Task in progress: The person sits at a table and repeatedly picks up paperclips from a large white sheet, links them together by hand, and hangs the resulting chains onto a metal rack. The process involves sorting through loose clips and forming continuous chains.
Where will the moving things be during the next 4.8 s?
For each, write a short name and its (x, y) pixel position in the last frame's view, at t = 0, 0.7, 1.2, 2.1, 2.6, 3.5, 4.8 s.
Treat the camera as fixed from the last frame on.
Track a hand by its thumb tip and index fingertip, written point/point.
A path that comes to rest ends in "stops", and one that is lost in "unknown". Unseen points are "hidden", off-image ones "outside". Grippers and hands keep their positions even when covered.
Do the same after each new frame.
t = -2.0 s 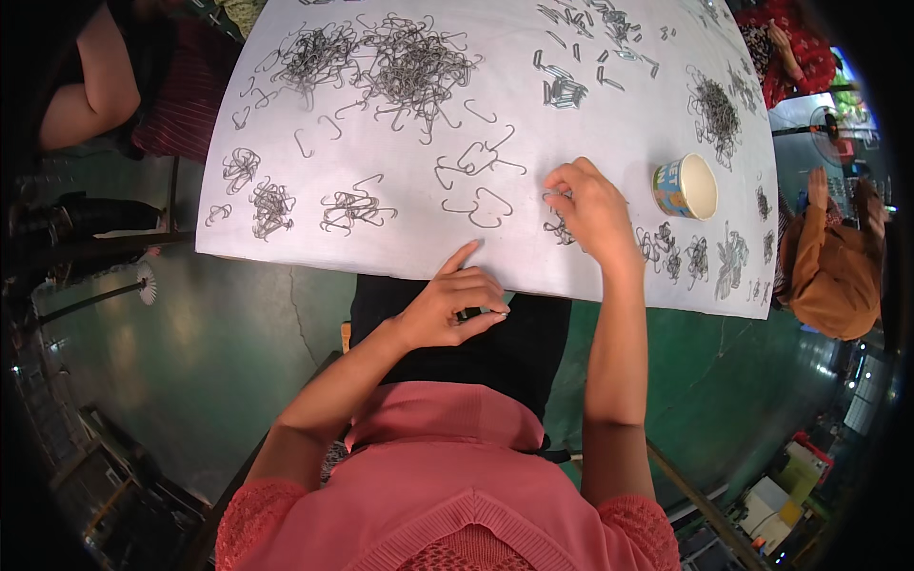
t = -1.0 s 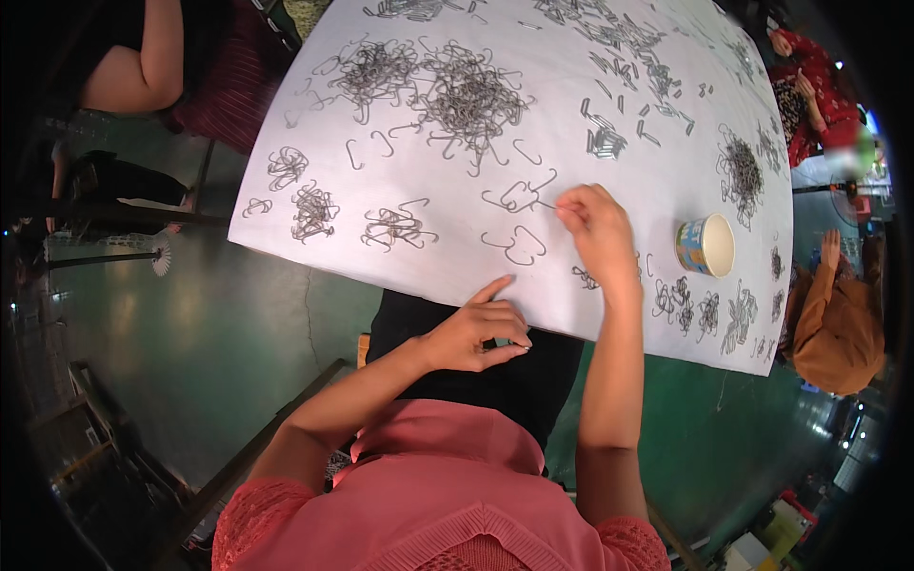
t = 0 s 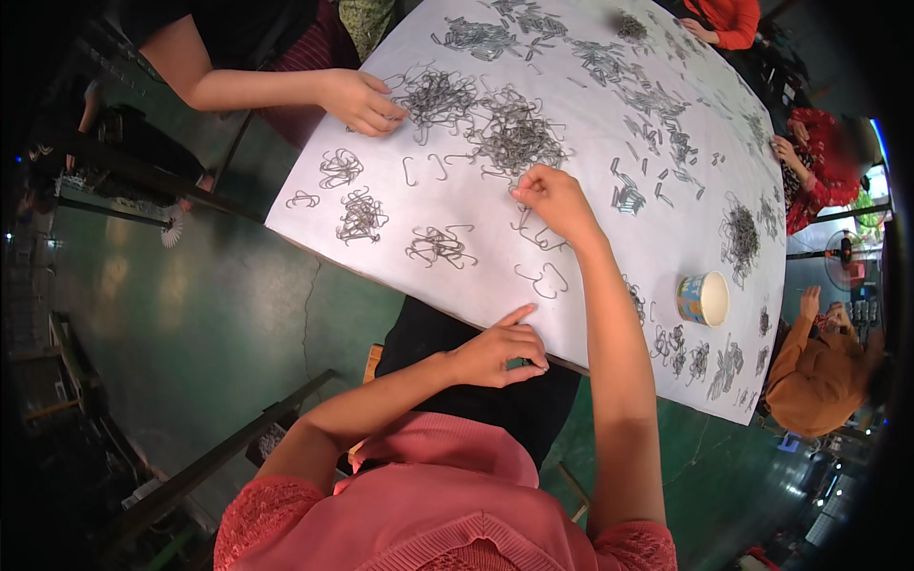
metal wire hook: (516, 187) (551, 196) (576, 327) (560, 368) (563, 384) hidden hidden
left hand: (536, 375)/(540, 371) (542, 379)/(543, 374) (546, 367)/(553, 358) (539, 379)/(549, 368) (550, 291)/(558, 267) (567, 273)/(567, 262) (531, 364)/(534, 356)
right hand: (520, 196)/(524, 189) (555, 206)/(556, 205) (593, 316)/(595, 319) (564, 367)/(567, 369) (561, 384)/(568, 385) (539, 384)/(548, 386) (553, 244)/(554, 242)

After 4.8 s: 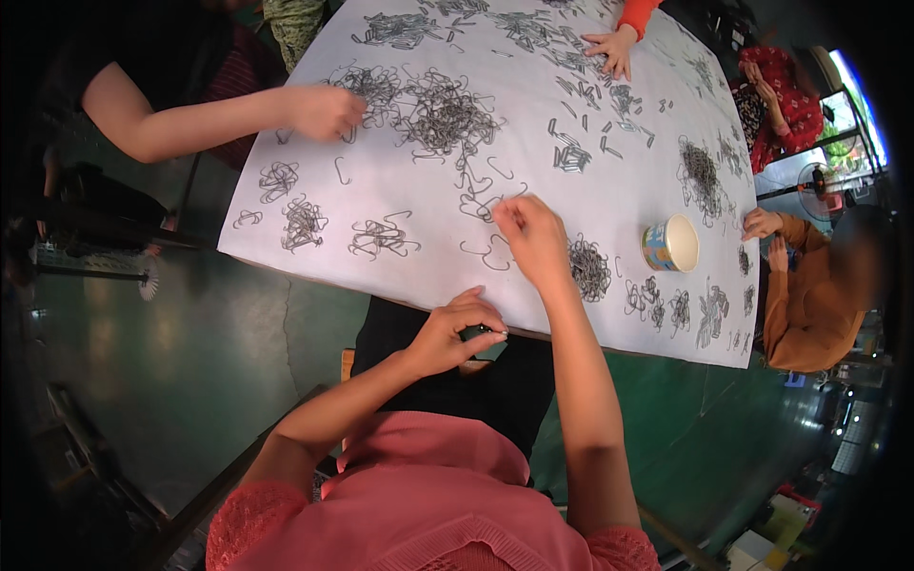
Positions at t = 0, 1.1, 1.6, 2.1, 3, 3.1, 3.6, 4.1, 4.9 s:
chain of linked clips and hooks: (504, 335) (506, 339) (505, 339) (506, 340) (508, 342) (512, 341) (532, 347) (523, 345) (495, 349)
metal wire hook: hidden (490, 180) (484, 179) (480, 173) (528, 331) (529, 329) (538, 354) (520, 353) (498, 348)
silver paperclip: hidden hidden hidden hidden hidden hidden hidden (547, 134) (500, 334)
left hand: (498, 340)/(500, 332) (501, 344)/(501, 337) (501, 345)/(501, 338) (498, 345)/(501, 338) (501, 344)/(504, 323) (505, 345)/(507, 323) (537, 154)/(532, 145) (529, 132)/(529, 126) (493, 336)/(496, 331)
right hand: (499, 215)/(501, 213) (499, 163)/(497, 166) (484, 165)/(490, 167) (480, 171)/(485, 167) (531, 337)/(531, 340) (532, 334)/(533, 338) (538, 358)/(548, 355) (520, 359)/(531, 356) (497, 353)/(509, 350)

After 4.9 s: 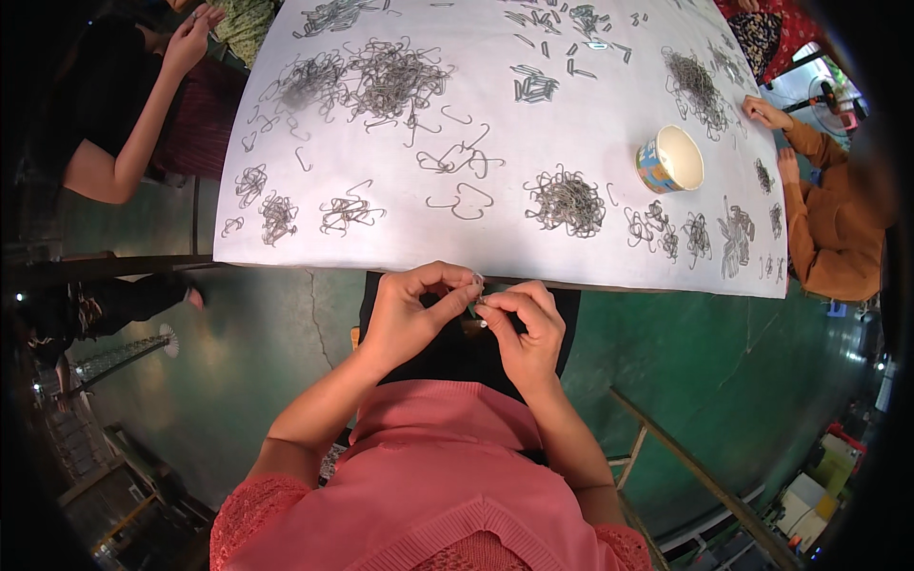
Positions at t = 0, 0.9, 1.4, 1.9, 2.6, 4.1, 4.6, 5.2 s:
chain of linked clips and hooks: (474, 304) (469, 293) (479, 300) (492, 287) (519, 298) (489, 309) (493, 300) (498, 295)
metal wire hook: (427, 160) (427, 160) (427, 162) (505, 287) (536, 301) hidden hidden hidden
silver paperclip: hidden hidden hidden hidden (514, 87) (491, 308) (496, 297) hidden
left hand: (469, 290)/(473, 284) (460, 301)/(463, 290) (470, 305)/(474, 292) (483, 297)/(484, 275) (513, 97)/(503, 89) (482, 313)/(488, 302) (486, 309)/(491, 299) (492, 297)/(494, 286)
right hand: (478, 308)/(490, 303) (445, 156)/(451, 151) (442, 168)/(447, 168) (517, 283)/(512, 283) (524, 310)/(532, 303) (531, 273)/(536, 258) (484, 150)/(480, 145) (512, 204)/(508, 190)

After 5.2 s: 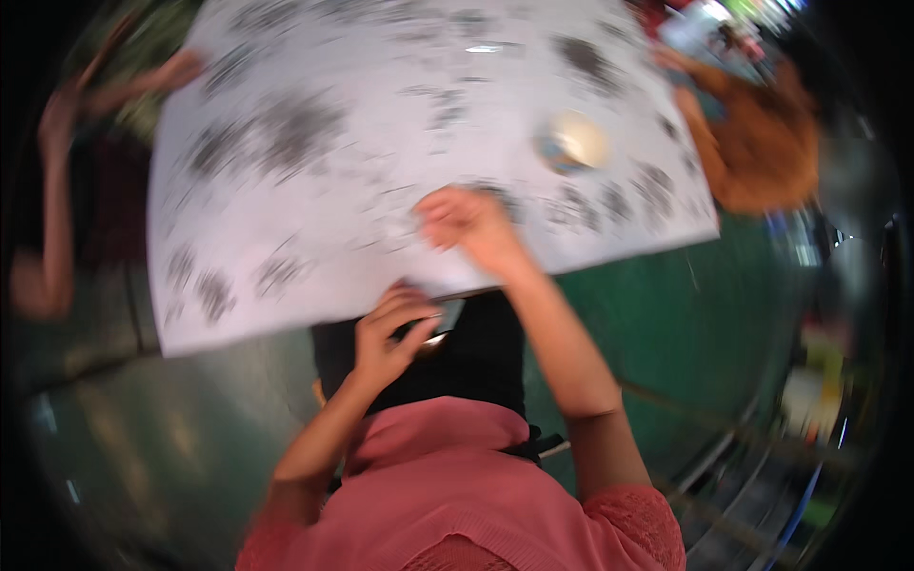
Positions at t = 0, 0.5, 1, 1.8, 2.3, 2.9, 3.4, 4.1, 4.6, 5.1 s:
chain of linked clips and hooks: (437, 318) (434, 308) (432, 300) (426, 295) (428, 296) (433, 304) (437, 307) (427, 295) stops
left hand: (432, 322)/(431, 312) (413, 293)/(415, 282) (421, 288)/(423, 278) (415, 283)/(421, 275) (413, 288)/(422, 281) (416, 286)/(424, 279) (420, 291)/(429, 283) (416, 283)/(421, 275) (415, 282)/(420, 273) (407, 271)/(414, 262)
right hand: (425, 230)/(417, 218) (446, 329)/(449, 323) (516, 471)/(516, 470) outside (455, 491)/(451, 493) (473, 482)/(470, 483) (475, 501)/(478, 503) outside outside outside

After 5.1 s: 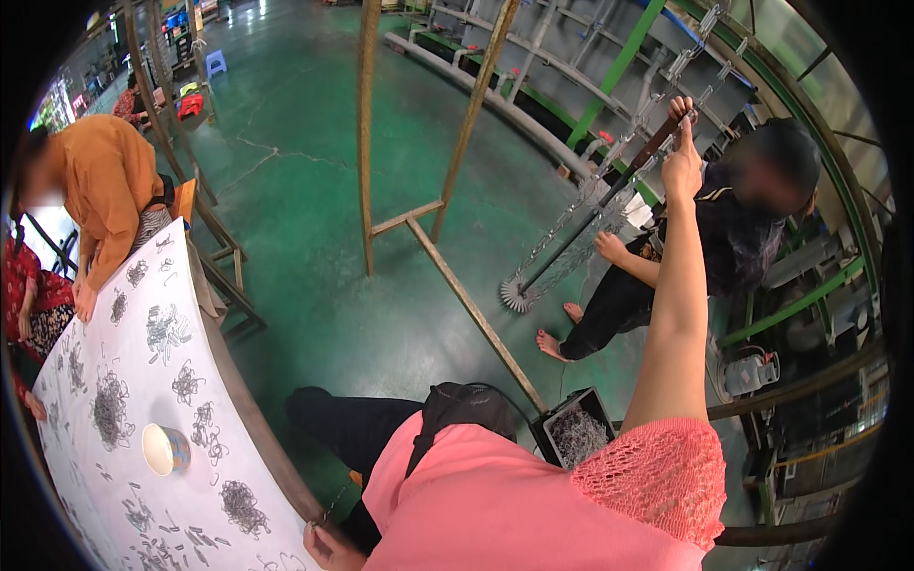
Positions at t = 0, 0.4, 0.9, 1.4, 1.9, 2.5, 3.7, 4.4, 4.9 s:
chain of linked clips and hooks: (327, 511) (327, 511) (326, 515) (327, 513) (328, 512) (327, 511) (324, 516) (329, 521) (312, 523)
metal wire hook: hidden hidden hidden hidden hidden hidden hidden (318, 430) (302, 523)
right hand: (676, 152)/(689, 115) (707, 109)/(721, 85) (562, 295)/(557, 292) (515, 350)/(512, 347) (517, 358)/(515, 355) (499, 364)/(498, 363) (487, 382)/(480, 379) (325, 432)/(326, 429) (306, 523)/(305, 520)

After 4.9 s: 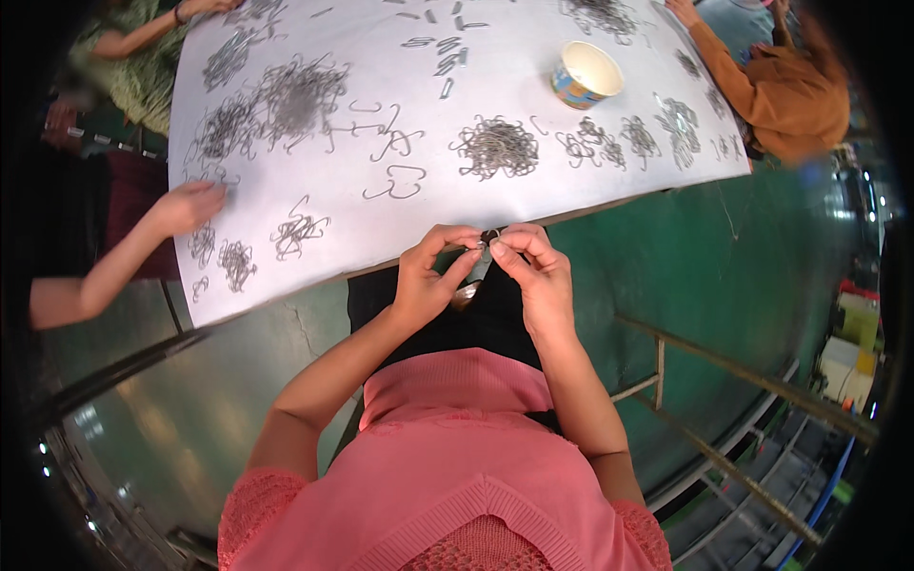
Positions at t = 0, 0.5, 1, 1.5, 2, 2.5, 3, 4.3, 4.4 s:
chain of linked clips and hooks: (481, 247) (486, 247) (475, 244) (464, 247) (450, 261) (449, 266) (452, 249) (481, 246) (479, 245)
metal wire hook: (493, 240) (498, 250) (477, 245) (467, 247) hidden hidden hidden hidden hidden
silver paperclip: (447, 89) (447, 89) (431, 114) (459, 225) (443, 259) (439, 264) (444, 248) hidden hidden
metal wire hook: (366, 127) (366, 127) (366, 127) (366, 127) (366, 127) (363, 115) (445, 225) (493, 245) (493, 246)
left hand: (474, 255)/(474, 236) (445, 120)/(440, 113) (426, 119)/(422, 111) (455, 224)/(448, 217) (444, 268)/(440, 260) (444, 273)/(440, 263) (445, 259)/(441, 248) (480, 205)/(478, 201) (481, 215)/(481, 211)
right hand: (494, 247)/(496, 245) (494, 255)/(501, 247) (478, 252)/(483, 245) (467, 251)/(473, 244) (458, 200)/(458, 188) (378, 128)/(384, 121) (460, 225)/(461, 226) (483, 255)/(492, 246) (483, 255)/(492, 245)

